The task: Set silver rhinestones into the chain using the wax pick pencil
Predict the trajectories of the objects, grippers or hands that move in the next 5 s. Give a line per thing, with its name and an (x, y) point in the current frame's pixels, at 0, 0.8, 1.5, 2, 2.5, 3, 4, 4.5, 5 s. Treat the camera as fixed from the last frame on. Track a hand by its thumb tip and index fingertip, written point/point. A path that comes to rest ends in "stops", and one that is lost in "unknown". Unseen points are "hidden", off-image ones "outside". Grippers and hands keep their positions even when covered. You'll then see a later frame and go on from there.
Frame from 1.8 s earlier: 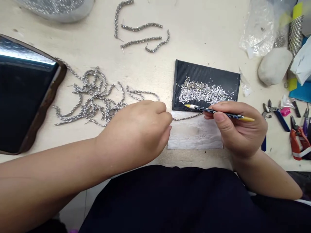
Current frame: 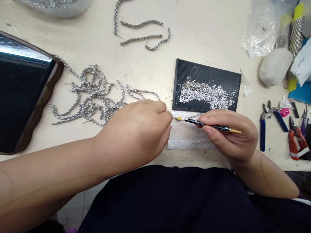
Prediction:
wax pick pencil with yellow ends: (208, 125) (218, 120) (216, 115) (215, 115) (209, 128) (208, 128) (208, 127) (218, 118) (216, 114)
right hand: (200, 129)/(198, 124) (217, 130)/(202, 120) (206, 117)/(206, 114) (206, 118)/(206, 115) (199, 131)/(196, 132) (198, 131)/(195, 131) (197, 131)/(195, 130) (207, 120)/(207, 115) (207, 115)/(206, 111)

